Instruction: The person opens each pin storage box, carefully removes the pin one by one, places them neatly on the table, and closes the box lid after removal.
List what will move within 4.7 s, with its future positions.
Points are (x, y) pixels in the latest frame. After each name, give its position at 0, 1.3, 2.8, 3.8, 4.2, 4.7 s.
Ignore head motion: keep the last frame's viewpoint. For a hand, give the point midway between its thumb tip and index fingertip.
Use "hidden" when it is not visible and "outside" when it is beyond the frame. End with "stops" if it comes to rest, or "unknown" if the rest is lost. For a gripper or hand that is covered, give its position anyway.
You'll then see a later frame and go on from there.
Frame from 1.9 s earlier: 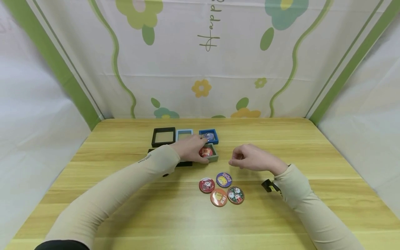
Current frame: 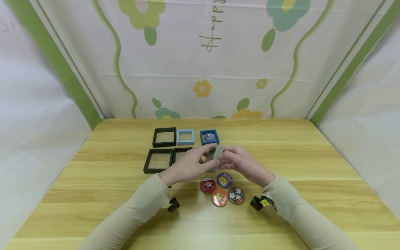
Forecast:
gray-green pin storage box: (214, 158) (211, 162) (210, 148) stops
red round pin with yellow design: hidden (209, 162) (210, 148) stops
left hand: (219, 152) (218, 160) (209, 149) stops

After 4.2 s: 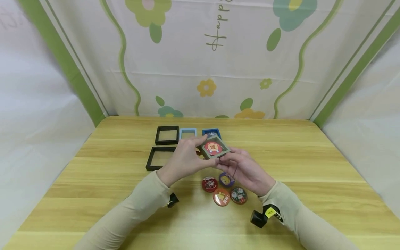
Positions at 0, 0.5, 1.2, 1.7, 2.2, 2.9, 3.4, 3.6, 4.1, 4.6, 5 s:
left hand: (213, 148) (214, 150) (214, 148) (212, 145) (211, 142) (211, 140) (212, 141) (210, 140) (207, 138) (209, 139) (213, 141)

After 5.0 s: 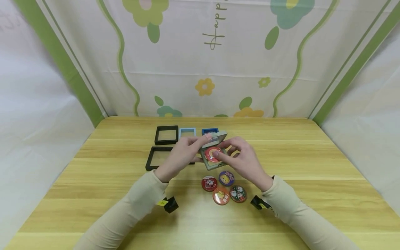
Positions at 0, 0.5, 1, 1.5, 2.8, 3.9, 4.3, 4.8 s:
gray-green pin storage box: (213, 151) (214, 154) (210, 148) (205, 142) (205, 142) (205, 146) (211, 147) (213, 147)
red round pin with yellow design: (213, 154) (213, 157) (215, 149) (220, 146) (243, 174) (245, 184) stops
left hand: (212, 140) (212, 142) (207, 137) (201, 130) (200, 129) (203, 134) (211, 134) (214, 131)
right hand: (216, 153) (215, 156) (219, 152) (225, 147) (245, 174) (243, 176) (242, 167) (242, 166)

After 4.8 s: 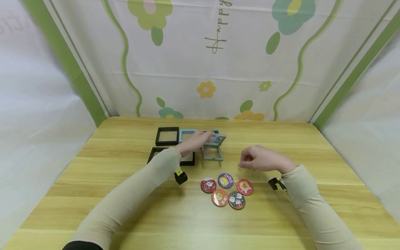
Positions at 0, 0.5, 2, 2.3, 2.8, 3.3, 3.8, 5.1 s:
gray-green pin storage box: (213, 149) (212, 152) (210, 155) stops
left hand: (215, 133) (213, 137) (210, 148) (209, 150) (210, 157) (204, 163) (205, 163) (216, 140)

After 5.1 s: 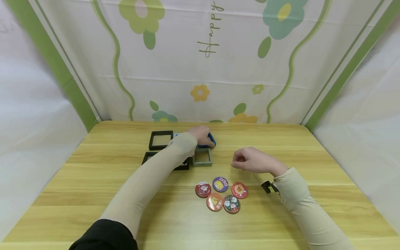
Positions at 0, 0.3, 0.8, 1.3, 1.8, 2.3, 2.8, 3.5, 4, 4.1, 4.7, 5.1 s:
dark blue pin storage box: (209, 140) (210, 141) (210, 138) (212, 137) (217, 148) (215, 148) (215, 147) (217, 153) stops
left hand: (210, 143) (210, 143) (213, 140) (215, 134) (221, 141) (218, 148) (216, 149) (220, 154) (223, 148) (223, 148) stops
right hand: (233, 167) (233, 167) (233, 167) (231, 163) (221, 143) (218, 145) (223, 142) (221, 148) (219, 149) (219, 152) (219, 155) (218, 155)

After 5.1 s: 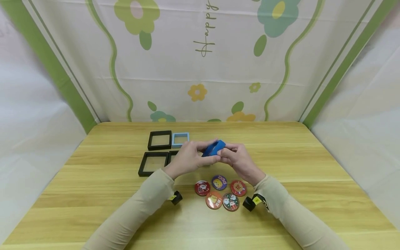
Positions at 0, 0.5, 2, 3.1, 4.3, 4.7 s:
dark blue pin storage box: (214, 149) (213, 150) (208, 147) (205, 151) (200, 149) (192, 141)
blue-violet round pin: hidden hidden (211, 147) (207, 156) (210, 156) (200, 171)
left hand: (220, 149) (219, 149) (206, 139) (203, 140) (199, 136) (190, 131)
right hand: (216, 153) (215, 152) (214, 148) (212, 154) (211, 160) (203, 175)

